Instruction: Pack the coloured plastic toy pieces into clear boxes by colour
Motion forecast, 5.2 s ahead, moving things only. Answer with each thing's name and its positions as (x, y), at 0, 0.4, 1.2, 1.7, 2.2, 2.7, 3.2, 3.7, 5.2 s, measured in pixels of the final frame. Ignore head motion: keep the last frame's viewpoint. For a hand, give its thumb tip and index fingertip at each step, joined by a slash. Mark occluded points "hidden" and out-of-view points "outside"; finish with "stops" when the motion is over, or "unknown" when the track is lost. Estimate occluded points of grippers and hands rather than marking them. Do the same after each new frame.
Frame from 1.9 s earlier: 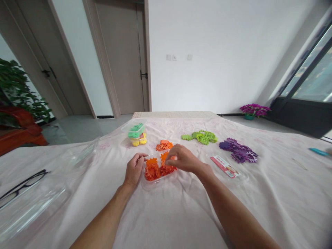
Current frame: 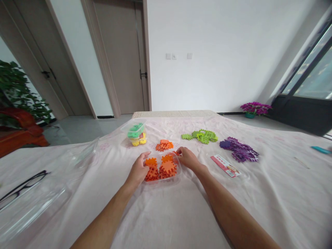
orange toothed ring piece: (176, 154) (175, 150) (181, 141) (151, 171) stops
orange square piece: (168, 145) (168, 145) (168, 145) (168, 145) (168, 145) (172, 144) (181, 144) (159, 166) (156, 178)
left hand: (148, 169)/(151, 153) (149, 167)/(151, 153) (149, 161)/(150, 155) (153, 159)/(151, 154) (148, 162)/(149, 154) stops
right hand: (176, 157)/(177, 155) (177, 152)/(175, 155) (182, 139)/(185, 139) (173, 147)/(171, 147) (175, 150)/(176, 145) (174, 148)/(173, 142) (182, 150)/(183, 140) (169, 172)/(160, 162) (164, 173)/(159, 175)

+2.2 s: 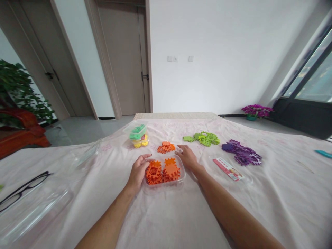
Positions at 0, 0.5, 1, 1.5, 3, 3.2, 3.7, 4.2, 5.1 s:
orange square piece: (170, 147) (174, 146) (183, 146) (163, 169) (159, 181) (159, 182) (161, 182) (164, 183) hidden
right hand: (177, 153)/(178, 147) (176, 151)/(175, 144) (185, 152)/(185, 142) (172, 175)/(163, 165) (167, 176)/(162, 178) (167, 177)/(163, 183) (169, 177)/(167, 183) (170, 163)/(167, 167) (165, 154)/(165, 144)

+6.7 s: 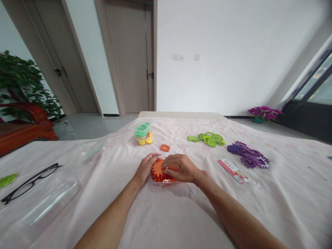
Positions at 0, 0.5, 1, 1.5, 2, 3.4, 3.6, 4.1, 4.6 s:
clear box of orange pieces: (167, 175) (168, 176) (170, 173) (170, 173) (170, 174) (171, 174) (171, 174) (166, 167) (173, 172)
clear lid with red label: (233, 171) (233, 171) (233, 171) (233, 171) (233, 171) hidden hidden (217, 166) (206, 156)
orange toothed piece: (165, 148) (165, 148) (165, 148) (165, 147) (175, 143) (170, 168) stops
left hand: (159, 158)/(161, 156) (163, 166)/(162, 154) (162, 167)/(163, 154) (162, 167)/(163, 155) (162, 166)/(163, 155) (159, 158)/(161, 153) (159, 158)/(161, 153) (152, 155)/(152, 149) (156, 155)/(158, 151)
right hand: (166, 171)/(163, 171) (166, 169)/(162, 168) (178, 153)/(176, 145) (167, 152)/(165, 147) (177, 145)/(177, 143) (214, 164)/(217, 154) (216, 165)/(219, 154) (220, 180)/(213, 156) (207, 170)/(201, 147)

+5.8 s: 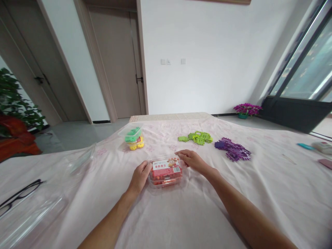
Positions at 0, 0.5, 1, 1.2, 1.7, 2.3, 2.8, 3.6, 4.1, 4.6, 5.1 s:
clear box of orange pieces: (167, 175) (169, 174) (171, 174) (172, 174) (173, 174) (173, 175) (174, 175) (161, 156) (163, 154) (161, 146) (156, 138)
clear lid with red label: (167, 167) (168, 167) (171, 167) (172, 168) (173, 168) (173, 168) (174, 169) (161, 151) (163, 150) (161, 142) (157, 135)

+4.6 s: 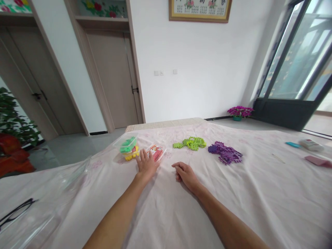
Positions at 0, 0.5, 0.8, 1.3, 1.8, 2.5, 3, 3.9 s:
clear box of orange pieces: (155, 154) (151, 147) stops
clear lid with red label: (155, 151) (151, 143) (151, 142) (149, 144) stops
empty clear plastic box: (73, 176) (73, 176) (73, 176) (73, 176) (73, 176) (73, 176) (89, 170) (127, 153)
left hand: (160, 160)/(152, 151) (155, 149)/(152, 145) (155, 149)/(152, 142) (145, 163)/(146, 157) (143, 177)/(140, 169) (92, 179)/(93, 169) unknown
right hand: (175, 167)/(173, 168) (176, 166)/(173, 167) (176, 166)/(174, 167) (176, 167)/(172, 168) (171, 180)/(167, 175) (174, 186)/(169, 182) (175, 186)/(170, 183) (179, 184)/(174, 180)

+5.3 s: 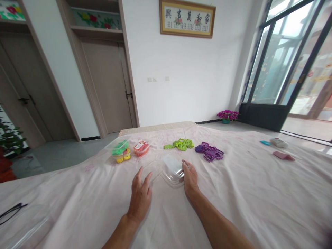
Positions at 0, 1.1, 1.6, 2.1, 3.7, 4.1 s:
clear lid with white label: (174, 167) (202, 138) (215, 140) hidden (208, 158) (206, 157)
pile of purple pieces: (210, 151) (210, 151) (210, 151) hidden (194, 175) (194, 175)
left hand: (146, 187)/(152, 174) (148, 178)/(141, 168) (145, 179)/(141, 169) (146, 178)/(142, 168) (141, 179)/(141, 168) (141, 181)/(142, 166)
right hand: (184, 164)/(183, 161) (209, 143)/(210, 138) (222, 144)/(217, 140) unknown

